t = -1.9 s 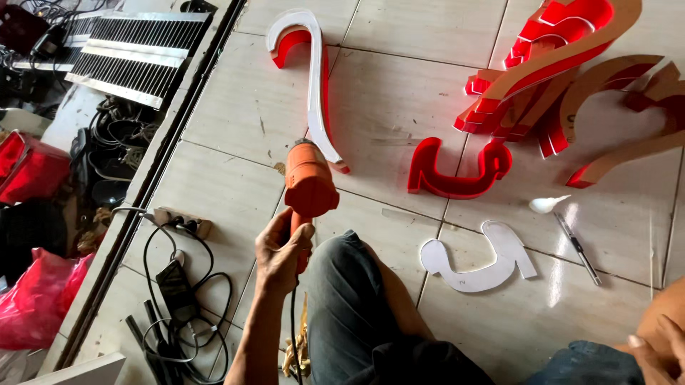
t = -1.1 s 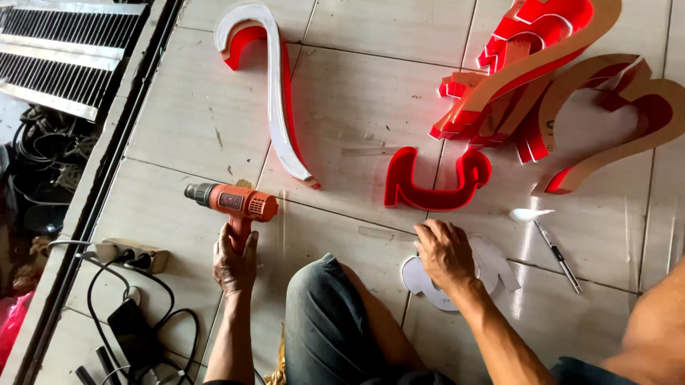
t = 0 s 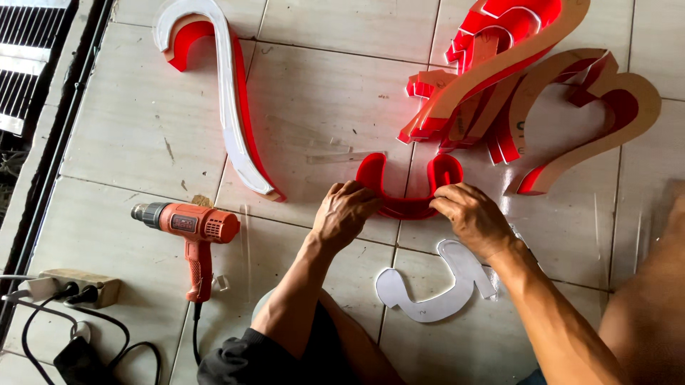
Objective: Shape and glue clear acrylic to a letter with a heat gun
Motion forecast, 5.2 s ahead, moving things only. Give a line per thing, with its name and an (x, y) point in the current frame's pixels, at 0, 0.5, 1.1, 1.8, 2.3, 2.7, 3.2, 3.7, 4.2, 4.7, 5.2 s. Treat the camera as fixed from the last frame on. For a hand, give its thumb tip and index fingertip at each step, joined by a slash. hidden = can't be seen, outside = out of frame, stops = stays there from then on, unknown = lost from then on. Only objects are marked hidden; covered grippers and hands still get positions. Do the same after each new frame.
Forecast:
small red channel letter: (408, 206) (405, 223) (403, 230) (404, 238) stops
clear acrylic strip: (407, 201) (404, 226) (403, 230) (404, 239) (405, 240) (404, 244) stops
left hand: (370, 206)/(378, 207) (363, 219)/(375, 224) (359, 223)/(378, 222) (368, 237)/(378, 232) (368, 238)/(379, 238) (366, 236)/(380, 234) (367, 237)/(379, 230) (369, 235)/(379, 235) stops
right hand: (442, 204)/(438, 210) (448, 226)/(433, 229) (449, 228)/(433, 226) (439, 247)/(435, 236) (448, 238)/(443, 242) (446, 243)/(440, 241) (439, 254)/(436, 246) (441, 253)/(439, 247) (441, 252)/(437, 244) (440, 250)/(438, 244) (442, 251)/(443, 247)

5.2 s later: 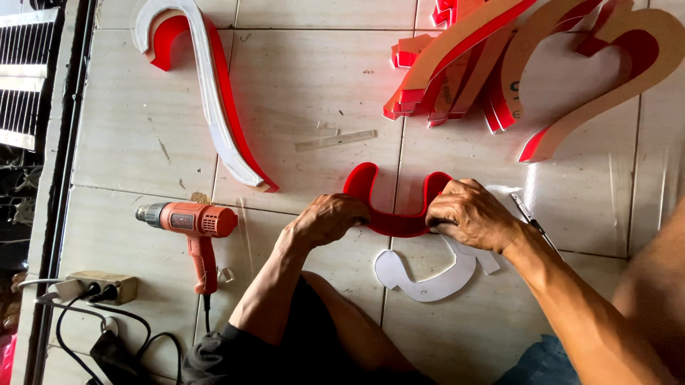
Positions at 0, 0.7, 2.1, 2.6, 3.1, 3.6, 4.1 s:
right hand: (436, 229)/(437, 225) (436, 227)/(438, 224) (433, 229)/(429, 222) (433, 229)/(432, 218) (432, 228)/(426, 222) stops

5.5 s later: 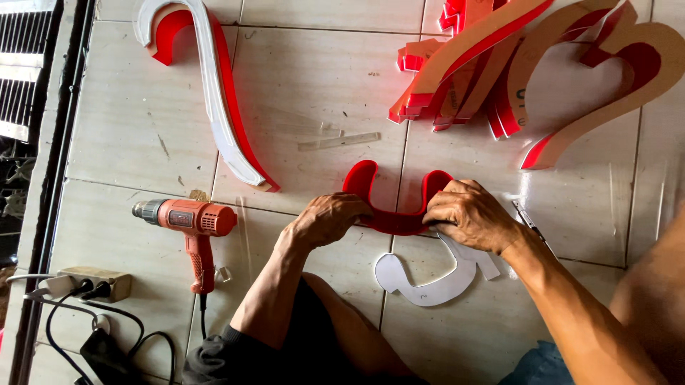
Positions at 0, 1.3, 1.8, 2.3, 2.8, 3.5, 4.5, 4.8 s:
small red channel letter: (395, 221) (395, 221) (394, 220) (392, 217) (381, 235) stops
flat white letter cutout: (433, 293) (433, 293) (433, 293) (433, 293) (433, 293) (455, 286) (441, 266) (439, 274)
left hand: (360, 219)/(371, 217) (360, 225)/(366, 219) (361, 225)/(368, 220) (360, 219)/(369, 216) (372, 209)/(374, 197) (409, 299)/(428, 278) (402, 276)/(406, 248) (400, 293)/(392, 273)
right hand: (434, 226)/(427, 224) (432, 226)/(428, 223) (432, 224)/(432, 220) (435, 221)/(428, 214) (422, 229)/(415, 215) (532, 307)/(535, 289) (460, 292)/(464, 272) (467, 283)/(460, 265)

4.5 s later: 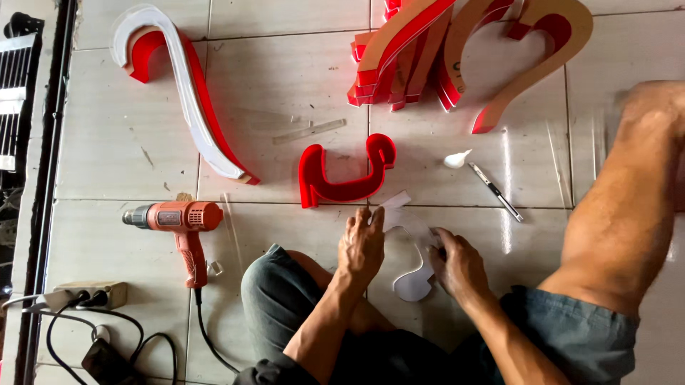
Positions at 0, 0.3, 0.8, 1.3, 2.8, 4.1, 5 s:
flat white letter cutout: (412, 225) (411, 231) (414, 223) (397, 205) stops
clear acrylic strip: hidden hidden (424, 215) (389, 207) (385, 224) (389, 211) (388, 212)
left hand: (379, 239)/(380, 214) (379, 254)/(370, 239) (404, 226)/(407, 220) (379, 216)/(377, 204) (386, 223)/(386, 214) stops
right hand: (433, 246)/(435, 229) (437, 237)/(430, 223) (444, 234)/(440, 202) (400, 234)/(400, 213) (383, 252)/(383, 244) stops

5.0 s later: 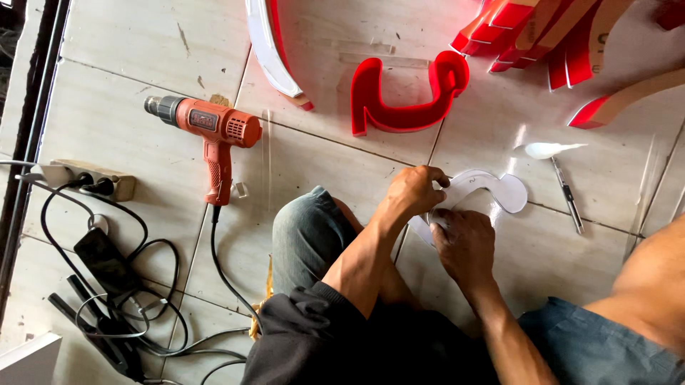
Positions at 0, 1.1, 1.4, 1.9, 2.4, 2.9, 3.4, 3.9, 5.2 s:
flat white letter cutout: (462, 184) (461, 185) (463, 183) (463, 181) (473, 181) (470, 181) (471, 180) (474, 175) (478, 173)
clear acrylic strip: (449, 185) (453, 178) (454, 176) (455, 175) (467, 173) (465, 173) (465, 173) (470, 168) (475, 166)
right hand: (434, 222)/(436, 215) (496, 202)/(510, 181) (509, 192)/(517, 172) (506, 190)/(511, 176) (525, 194)/(529, 179) (499, 185)/(504, 176) (499, 181)/(503, 175) (506, 174)/(509, 171) (510, 170)/(512, 168)

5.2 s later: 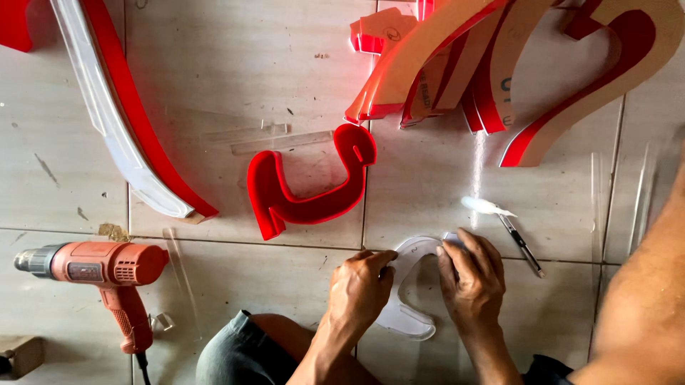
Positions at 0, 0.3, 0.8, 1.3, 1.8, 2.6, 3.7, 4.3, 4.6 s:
small white glue bottle: (483, 205) (483, 205) (483, 205) (483, 205) (483, 205) (483, 205) (488, 208) (462, 282) (462, 274)
left hand: (387, 271)/(395, 255) (386, 269)/(394, 254) (382, 272)/(392, 253) (380, 274)/(390, 258) (380, 272)/(390, 254) (379, 269)/(422, 243) stops
right hand: (443, 247)/(445, 243) (441, 247)/(444, 240) (438, 246)/(441, 240) (434, 248)/(436, 237) (433, 244)/(434, 237) (438, 246)/(436, 237) (478, 214)/(484, 203) (461, 302)/(461, 277) (463, 287)/(460, 265)

